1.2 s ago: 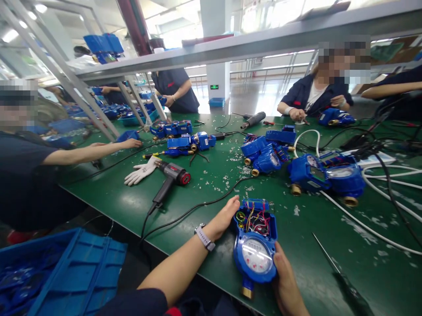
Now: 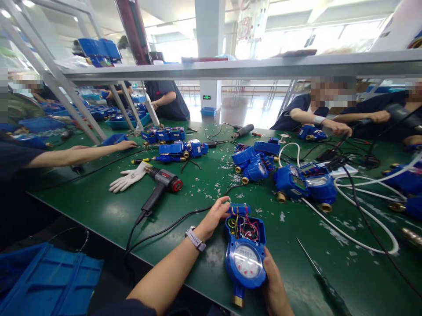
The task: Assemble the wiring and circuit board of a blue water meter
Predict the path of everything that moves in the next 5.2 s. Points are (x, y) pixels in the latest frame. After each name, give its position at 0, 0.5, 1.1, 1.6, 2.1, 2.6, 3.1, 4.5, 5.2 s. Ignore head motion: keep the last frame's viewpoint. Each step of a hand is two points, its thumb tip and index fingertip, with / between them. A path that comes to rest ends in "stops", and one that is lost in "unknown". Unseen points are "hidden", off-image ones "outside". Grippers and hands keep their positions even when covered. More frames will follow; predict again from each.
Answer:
blue water meter with open wiring compartment: (246, 254) (246, 256) (246, 256) (246, 256) (263, 240) (253, 230) (233, 235) (227, 238) (260, 240)
blue circuit board display module: (239, 210) (248, 224) (249, 224) (257, 230) (263, 226) (235, 220) hidden (203, 224) (230, 233)
left hand: (230, 202)/(231, 200) (247, 238)/(246, 212) (253, 229)/(254, 197) (267, 249)/(261, 220) (247, 241)/(277, 247) (221, 212)/(237, 219) unknown
right hand: (264, 254)/(256, 242) (265, 255)/(255, 242) (264, 254)/(255, 242) (265, 255)/(255, 241) outside outside (270, 247)/(265, 231) (236, 228)/(241, 204) (283, 237)/(275, 218)

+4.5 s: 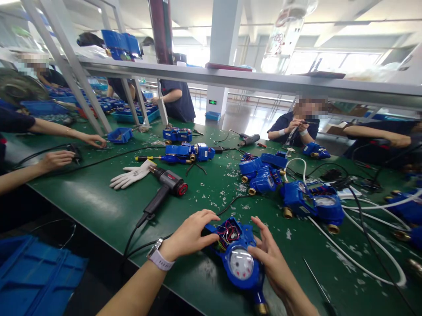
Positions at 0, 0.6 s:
blue water meter with open wiring compartment: (237, 255) (272, 260)
blue circuit board display module: (211, 235) (240, 249)
left hand: (217, 238)/(221, 222) (250, 246)/(249, 230)
right hand: (248, 244)/(251, 218) (299, 260)/(287, 237)

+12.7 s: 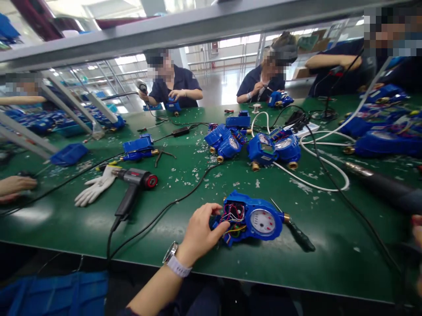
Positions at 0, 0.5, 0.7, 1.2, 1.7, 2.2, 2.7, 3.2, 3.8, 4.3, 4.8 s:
blue circuit board display module: (221, 230) (228, 237) (228, 239) (228, 239) (228, 239) (224, 239) (220, 238) (209, 229) (216, 236) (207, 235) (208, 245)
left hand: (226, 221)/(222, 212) (228, 214)/(225, 219) (231, 216)/(227, 219) (235, 216)/(232, 221) (238, 221)/(236, 229) (245, 239)/(241, 242) (232, 238)/(228, 222) (244, 266)/(237, 258) (237, 239)/(235, 213) (231, 244)/(229, 246) (219, 233)/(222, 235)

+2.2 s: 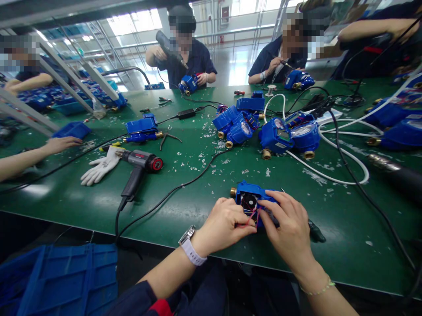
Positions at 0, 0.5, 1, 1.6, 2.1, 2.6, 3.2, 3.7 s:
blue circuit board display module: (236, 226) (233, 226) (220, 216) (229, 223) (221, 222) (225, 234) stops
left hand: (256, 227)/(251, 230) (242, 226)/(239, 209) (254, 253)/(246, 244) (246, 226)/(245, 201) (240, 231)/(237, 232) (228, 219)/(230, 221) (229, 212)/(227, 218) (228, 210)/(226, 211)
right hand: (264, 207)/(261, 204) (263, 208)/(259, 202) (246, 210)/(246, 210) (255, 219)/(254, 225) (260, 218)/(251, 201) (255, 207)/(252, 196) (244, 211)/(240, 213) (248, 219)/(243, 219)

